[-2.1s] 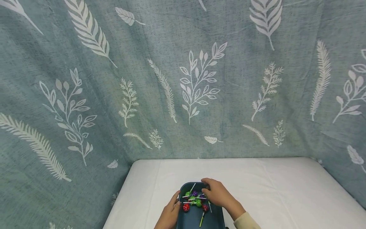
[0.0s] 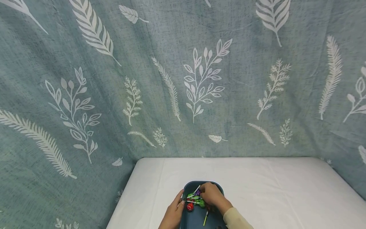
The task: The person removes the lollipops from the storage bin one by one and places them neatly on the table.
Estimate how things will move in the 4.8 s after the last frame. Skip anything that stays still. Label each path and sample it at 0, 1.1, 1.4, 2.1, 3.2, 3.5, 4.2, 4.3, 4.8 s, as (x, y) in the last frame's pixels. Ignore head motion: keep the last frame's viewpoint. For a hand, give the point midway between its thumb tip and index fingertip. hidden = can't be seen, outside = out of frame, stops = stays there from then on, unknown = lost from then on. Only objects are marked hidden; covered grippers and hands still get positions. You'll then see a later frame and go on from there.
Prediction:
purple lollipop: (198, 193) (197, 195) (197, 195) (201, 192) (206, 188) (208, 187) (217, 186) (219, 186) (226, 186)
right hand: (204, 190) (200, 191) (202, 191) (206, 189) (209, 186) (211, 185) (220, 183) (221, 183) (227, 183)

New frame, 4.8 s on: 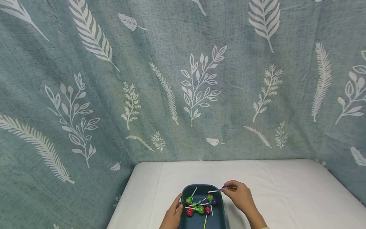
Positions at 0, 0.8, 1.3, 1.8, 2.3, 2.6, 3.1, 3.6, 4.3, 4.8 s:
purple lollipop: (224, 188) (238, 190) (243, 195) (241, 198) (242, 201) stops
right hand: (225, 185) (239, 187) (245, 192) (244, 195) (244, 195) (245, 195) (242, 189) (234, 184) (221, 180) (213, 184)

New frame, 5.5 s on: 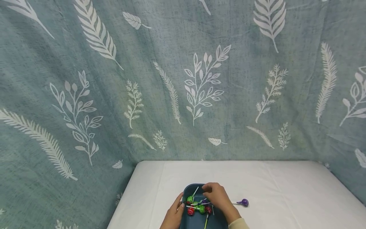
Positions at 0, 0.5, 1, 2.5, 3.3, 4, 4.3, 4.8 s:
purple lollipop: (204, 201) (204, 201) (200, 199) (200, 196) (209, 191) (216, 191) (220, 191) (228, 192)
right hand: (207, 189) (205, 193) (206, 196) (204, 193) (210, 189) (218, 188) (221, 187) (229, 189)

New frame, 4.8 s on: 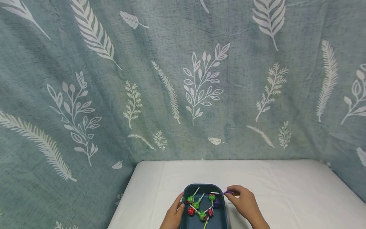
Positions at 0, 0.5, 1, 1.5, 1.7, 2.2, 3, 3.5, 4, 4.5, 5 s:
purple lollipop: (228, 192) (237, 194) (243, 198) (247, 204) (247, 205) (247, 208) (247, 208) (247, 209) stops
right hand: (229, 189) (237, 191) (243, 194) (248, 200) (248, 202) (248, 205) (248, 205) (248, 206) (249, 203) (245, 197) (241, 192)

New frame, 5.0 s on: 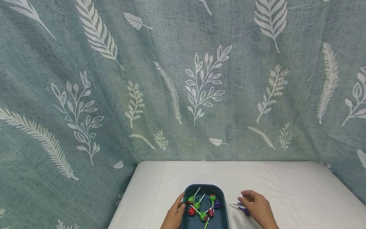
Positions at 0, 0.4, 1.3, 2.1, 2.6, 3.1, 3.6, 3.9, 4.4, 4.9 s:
right hand: (242, 192) (236, 189) (223, 182) (210, 185) (203, 193) (201, 197) (202, 201) (200, 202) (198, 204) (202, 202)

